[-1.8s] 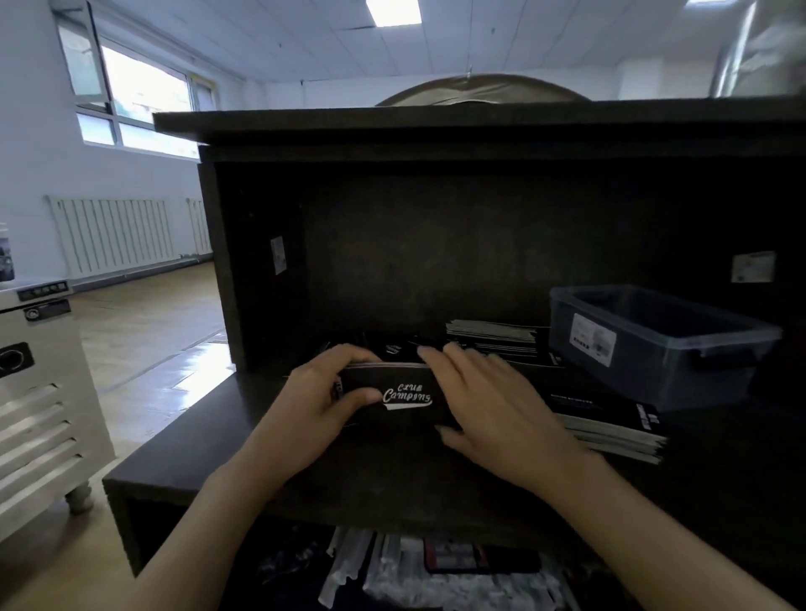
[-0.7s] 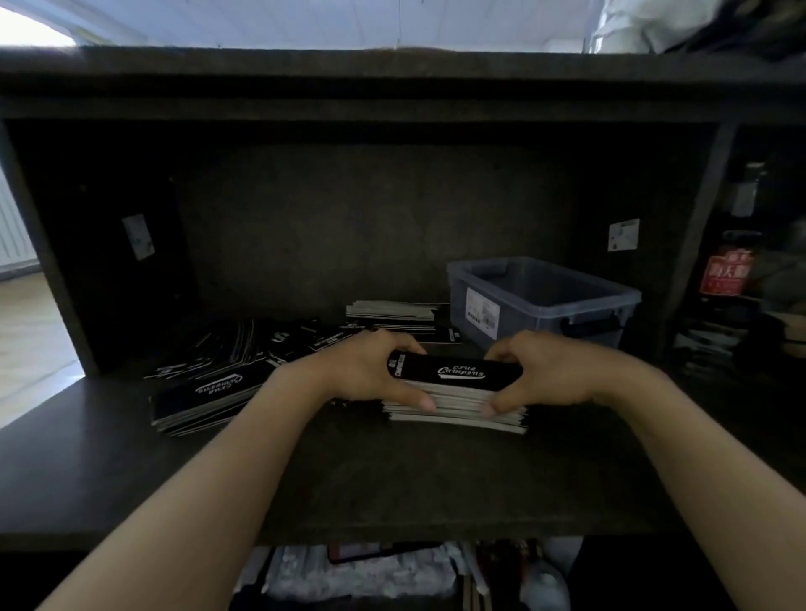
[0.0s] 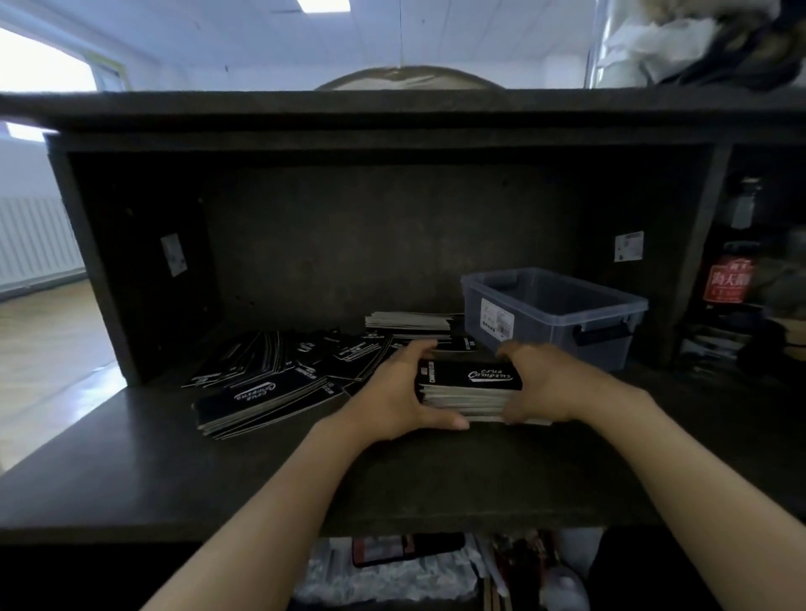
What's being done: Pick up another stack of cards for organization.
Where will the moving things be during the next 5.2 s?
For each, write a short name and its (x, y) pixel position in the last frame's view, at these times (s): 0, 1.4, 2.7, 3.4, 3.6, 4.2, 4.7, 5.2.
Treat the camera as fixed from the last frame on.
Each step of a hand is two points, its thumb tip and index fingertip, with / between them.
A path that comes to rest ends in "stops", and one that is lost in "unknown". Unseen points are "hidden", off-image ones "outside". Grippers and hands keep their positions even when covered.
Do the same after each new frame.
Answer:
bundle of black printed cards: (262, 399) (255, 410) (254, 392) (212, 358) (229, 373) (461, 325) (485, 366) (478, 360)
left hand: (466, 425)/(442, 340) (250, 431)/(248, 387) (244, 406)/(240, 383) (202, 381)/(187, 369) (217, 391)/(206, 370) (433, 319)/(422, 308) (457, 356)/(445, 353) (409, 335)/(395, 324)
right hand: (503, 418)/(489, 355) (279, 424)/(281, 382) (281, 392)/(281, 360) (313, 374)/(317, 330) (279, 361)/(271, 317) (480, 353)/(485, 287) (497, 395)/(500, 359) (473, 396)/(471, 320)

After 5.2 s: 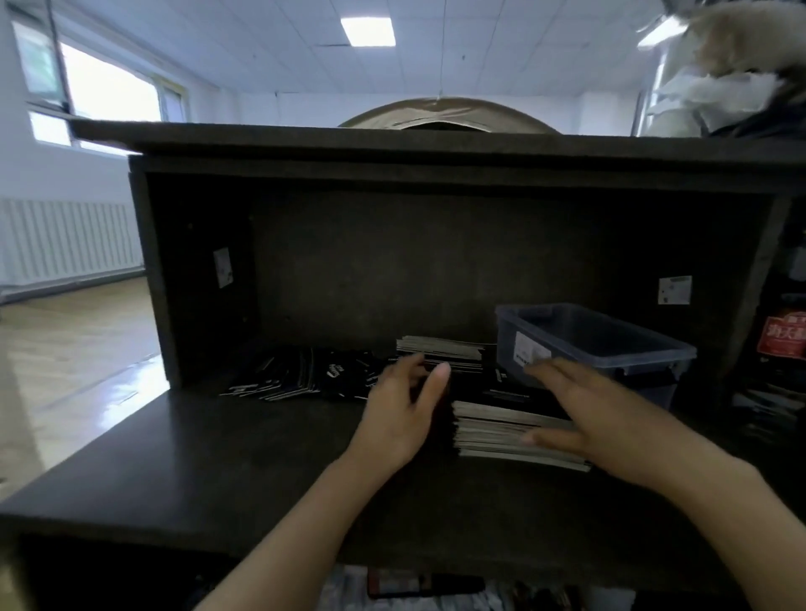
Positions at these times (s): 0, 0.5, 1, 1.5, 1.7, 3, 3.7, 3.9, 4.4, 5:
bundle of black printed cards: (280, 375) (281, 376) (297, 368) (264, 386) (257, 399) (222, 366) (222, 365) (225, 362) (239, 365) (231, 364)
left hand: (447, 366)/(431, 352) (295, 410)/(274, 356) (273, 374)/(287, 336) (211, 401)/(216, 382) (238, 411)/(222, 345) (203, 393)/(193, 385) (204, 390)/(191, 379) (205, 387)/(191, 377) (216, 390)/(204, 380) (206, 391)/(200, 379)
right hand: (509, 434)/(510, 355) (321, 415)/(337, 369) (332, 395)/(349, 366) (289, 395)/(326, 325) (278, 409)/(283, 364) (312, 418)/(353, 368) (318, 391)/(360, 355) (334, 397)/(361, 366) (353, 379)/(355, 361) (330, 417)/(321, 371)

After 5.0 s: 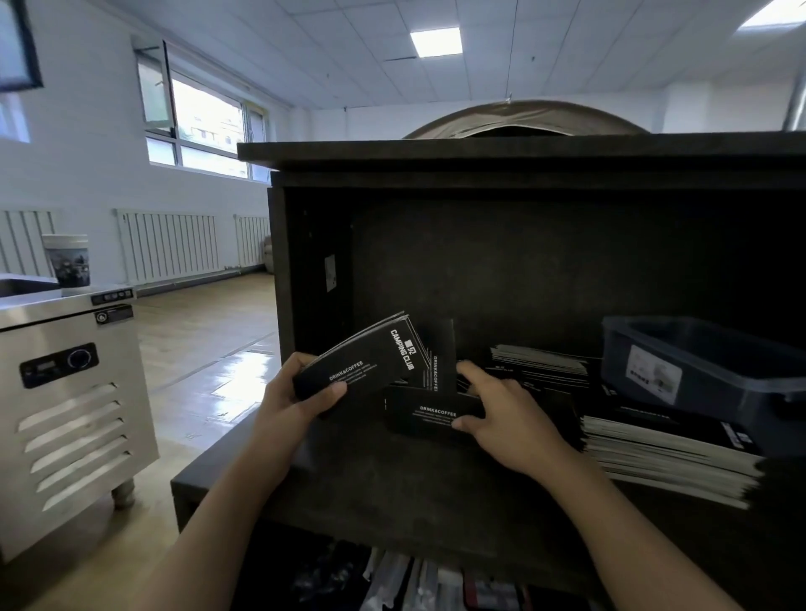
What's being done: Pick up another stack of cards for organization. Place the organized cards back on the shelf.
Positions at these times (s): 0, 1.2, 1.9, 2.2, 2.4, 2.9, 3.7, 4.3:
bundle of black printed cards: (363, 364) (416, 429) (414, 430) (410, 429) (404, 425) (429, 421) (661, 405) (666, 402)
left hand: (346, 389)/(334, 377) (394, 439)/(391, 394) (400, 440)/(374, 353) (396, 436)/(392, 391) (393, 431)/(393, 398) (412, 411)/(398, 388) (609, 378)/(587, 383) (533, 321)/(537, 334)
right hand: (449, 423)/(439, 376) (482, 336)/(470, 337) (424, 387)/(421, 402) (458, 357)/(448, 380) (424, 392)/(431, 393) (445, 458)/(461, 370) (681, 442)/(669, 389) (648, 429)/(648, 329)

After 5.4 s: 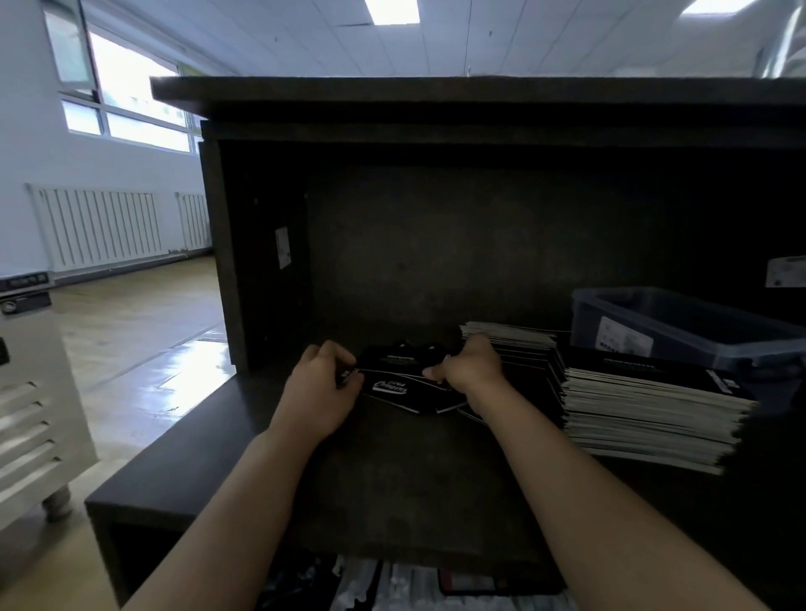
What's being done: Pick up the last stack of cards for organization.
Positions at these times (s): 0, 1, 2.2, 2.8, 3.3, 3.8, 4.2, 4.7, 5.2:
bundle of black printed cards: (403, 380) (378, 375) (393, 377) (325, 323) (345, 377) (341, 386) (339, 392) stops
left hand: (363, 372)/(354, 355) (363, 370)/(338, 338) (366, 394)/(363, 348) (299, 344)/(289, 333) (309, 383)/(312, 372) (309, 388)/(316, 368) stops
right hand: (419, 373)/(457, 352) (410, 393)/(405, 345) (416, 399)/(417, 357) (357, 456)/(370, 392) (441, 378)/(438, 343) (445, 363)/(463, 357) (435, 411)/(459, 363) (410, 427)/(458, 362) (435, 443)/(463, 398)

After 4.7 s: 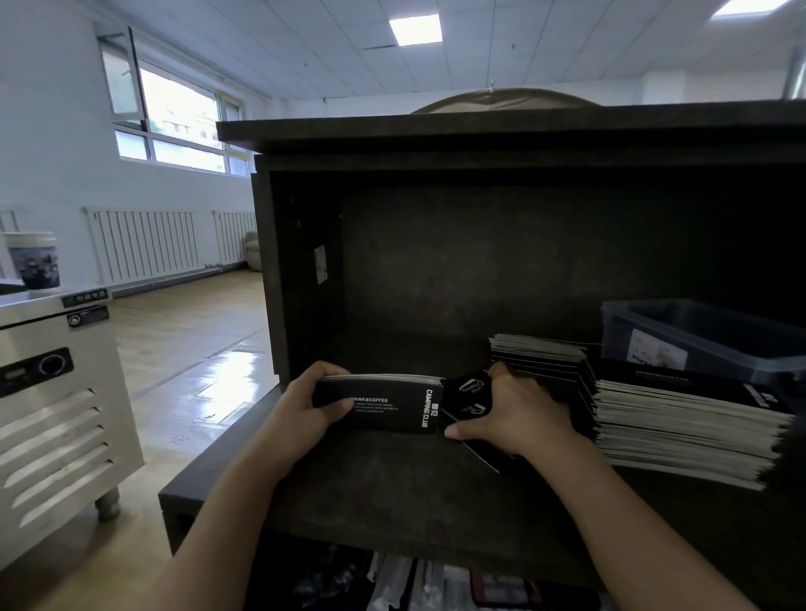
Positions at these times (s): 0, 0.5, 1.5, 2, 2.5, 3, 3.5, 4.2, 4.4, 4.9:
bundle of black printed cards: (379, 402) (380, 402) (411, 414) (396, 403) (390, 407) (388, 407) (389, 408) (404, 412) (396, 413) (652, 330)
left hand: (349, 401)/(352, 382) (349, 401)/(352, 382) (380, 417)/(388, 369) (366, 410)/(369, 387) (361, 414)/(364, 389) (363, 411)/(362, 389) (364, 411)/(363, 386) (380, 413)/(383, 395) (381, 412)/(385, 394) (668, 311)/(574, 298)
right hand: (444, 436)/(489, 374) (469, 451)/(494, 409) (462, 346)/(428, 377) (461, 355)/(465, 363) (467, 412)/(470, 395) (508, 389)/(486, 380) (493, 397)/(491, 356) (420, 419)/(421, 390) (429, 447)/(423, 364) (700, 376)/(675, 310)

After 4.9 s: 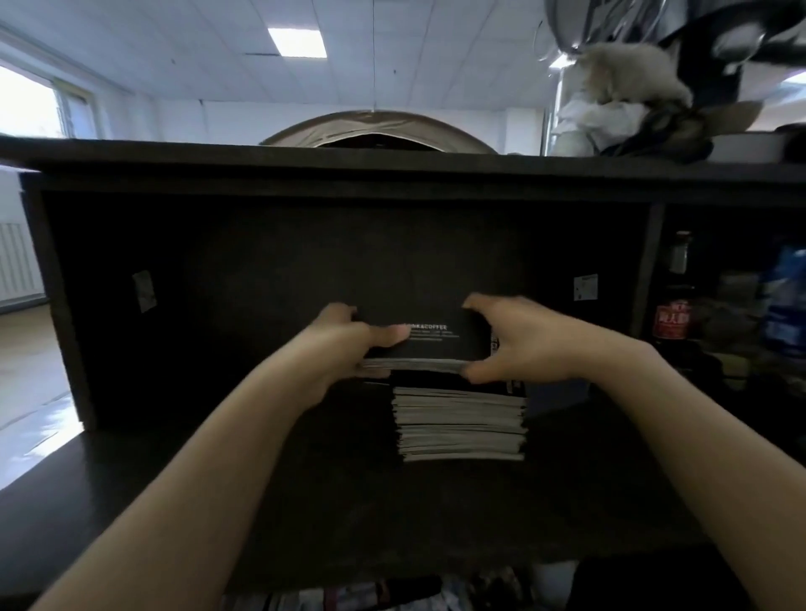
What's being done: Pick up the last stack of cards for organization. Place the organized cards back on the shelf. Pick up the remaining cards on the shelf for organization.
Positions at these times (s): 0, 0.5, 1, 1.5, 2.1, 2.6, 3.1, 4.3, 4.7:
bundle of black printed cards: (426, 340) (452, 371) hidden hidden hidden hidden hidden hidden hidden
thick stack of black cards: (460, 421) (460, 421) (457, 408) (449, 408) (284, 403) (180, 406) (141, 414) stops
short stack of black cards: (367, 365) (367, 365) (367, 365) (367, 365) (367, 365) (367, 365) (367, 365) (355, 377) (350, 409)
left hand: (424, 325)/(378, 314) (436, 366)/(416, 356) (398, 349)/(415, 365) (396, 356)/(405, 369) (188, 358)/(212, 341) (47, 362)/(77, 352) (169, 360)/(165, 344) (316, 402)/(315, 368) (346, 428)/(354, 403)
right hand: (453, 376)/(444, 321) (476, 403)/(465, 367) (539, 387)/(532, 397) (521, 353)/(492, 379) (337, 346)/(334, 335) (217, 340)/(220, 340) (297, 369)/(312, 358) (376, 389)/(367, 365) (364, 425)/(350, 399)

